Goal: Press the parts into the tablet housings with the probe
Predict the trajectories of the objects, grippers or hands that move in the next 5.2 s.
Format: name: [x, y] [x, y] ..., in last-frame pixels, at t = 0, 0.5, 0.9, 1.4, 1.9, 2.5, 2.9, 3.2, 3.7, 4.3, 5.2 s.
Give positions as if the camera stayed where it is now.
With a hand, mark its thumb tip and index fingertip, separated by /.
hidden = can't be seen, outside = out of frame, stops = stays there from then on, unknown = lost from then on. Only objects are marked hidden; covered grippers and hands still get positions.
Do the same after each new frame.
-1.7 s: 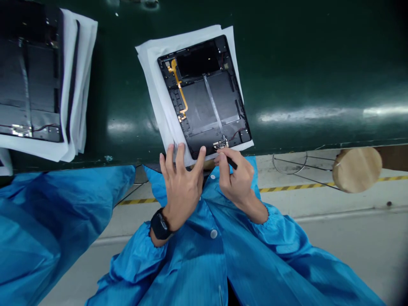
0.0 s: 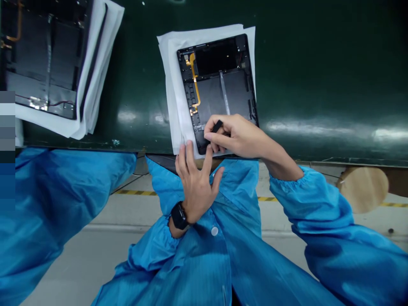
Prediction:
black flat probe: [216, 128] [214, 128] [213, 125] [215, 124] [226, 123] [234, 124] [236, 124] [235, 123] [238, 121] [255, 141] [277, 138]
left hand: [221, 169]/[212, 147] [218, 168]/[211, 148] [217, 168]/[212, 147] [203, 166]/[203, 148] [201, 165]/[204, 148] [210, 162]/[217, 146] [207, 162]/[217, 146] [207, 162]/[217, 146] [208, 162]/[216, 146] [208, 160]/[213, 144] [126, 115]/[122, 113]
right hand: [205, 137]/[208, 140] [203, 138]/[205, 139] [203, 136]/[206, 136] [205, 135]/[207, 136] [216, 134]/[219, 135] [223, 134]/[227, 136] [223, 134]/[227, 136] [223, 133]/[227, 134] [224, 131]/[228, 134] [247, 138]/[244, 140] [272, 134]/[272, 124]

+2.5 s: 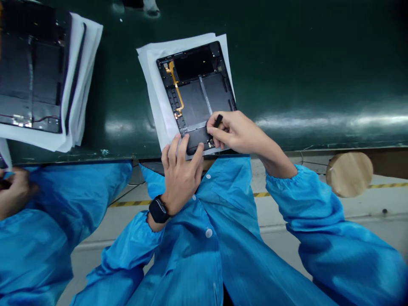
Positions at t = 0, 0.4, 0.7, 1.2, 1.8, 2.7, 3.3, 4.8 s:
black flat probe: [217, 122] [218, 122] [218, 122] [219, 119] [236, 136] [257, 131] [262, 132] hidden
left hand: [199, 161]/[204, 145] [197, 161]/[204, 145] [197, 161]/[204, 145] [197, 161]/[204, 145] [197, 159]/[200, 143] [112, 123]/[108, 122] outside outside
right hand: [208, 133]/[212, 134] [207, 133]/[212, 134] [208, 132]/[211, 133] [208, 130]/[212, 132] [228, 134]/[226, 136] [252, 128]/[252, 119] [252, 128]/[252, 123] unknown

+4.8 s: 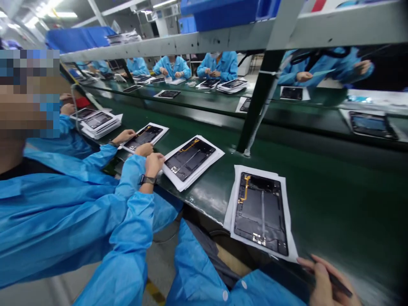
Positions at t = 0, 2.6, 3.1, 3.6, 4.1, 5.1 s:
black flat probe: hidden hidden [248, 210] [321, 239] [319, 247] [257, 258]
black tablet housing on white sheet: [190, 158] hidden [213, 187] [268, 211] [267, 211] [265, 206]

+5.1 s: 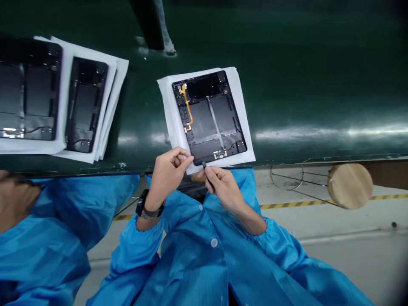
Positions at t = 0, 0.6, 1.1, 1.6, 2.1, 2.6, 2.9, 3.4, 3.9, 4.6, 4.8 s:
black flat probe: [208, 176] [198, 166] [197, 169] [196, 170] [196, 168] [216, 164] [214, 167] [227, 162] [217, 156] stops
small dark stick tool: hidden hidden hidden hidden hidden hidden hidden [187, 181] [194, 186] [191, 185] [188, 180]
left hand: [192, 158]/[190, 159] [193, 156]/[191, 159] [192, 156]/[191, 159] [194, 157]/[191, 160] [194, 158]/[190, 161] [194, 156]/[191, 160] [194, 159]/[190, 160] [194, 171]/[195, 167] [199, 177]/[202, 167] [197, 175]/[199, 167] [193, 172]/[195, 164]
right hand: [205, 167]/[198, 180] [197, 167]/[193, 176] [195, 166]/[193, 176] [193, 165]/[192, 177] [192, 165]/[192, 176] [212, 165]/[208, 171] [210, 166]/[207, 174] [215, 162]/[217, 162] [206, 155]/[209, 158] [205, 152]/[208, 156] [206, 152]/[209, 156]

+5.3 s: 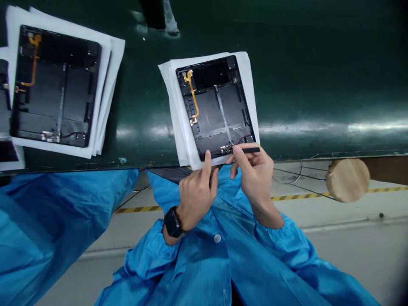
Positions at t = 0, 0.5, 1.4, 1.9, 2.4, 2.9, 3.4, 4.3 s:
black flat probe: [248, 150] [225, 148] [223, 145] [228, 144] [232, 144] [241, 143] [242, 145] [272, 147]
left hand: [215, 171]/[209, 152] [220, 174]/[211, 153] [217, 174]/[212, 154] [204, 170]/[203, 154] [200, 169]/[202, 154] [201, 169]/[202, 154] [199, 170]/[200, 153] [197, 154]/[190, 157]
right hand: [237, 146]/[236, 150] [214, 148]/[215, 150] [212, 145]/[214, 148] [216, 144]/[217, 148] [222, 143]/[223, 147] [229, 142]/[231, 146] [230, 142]/[232, 145] [260, 144]/[258, 148]

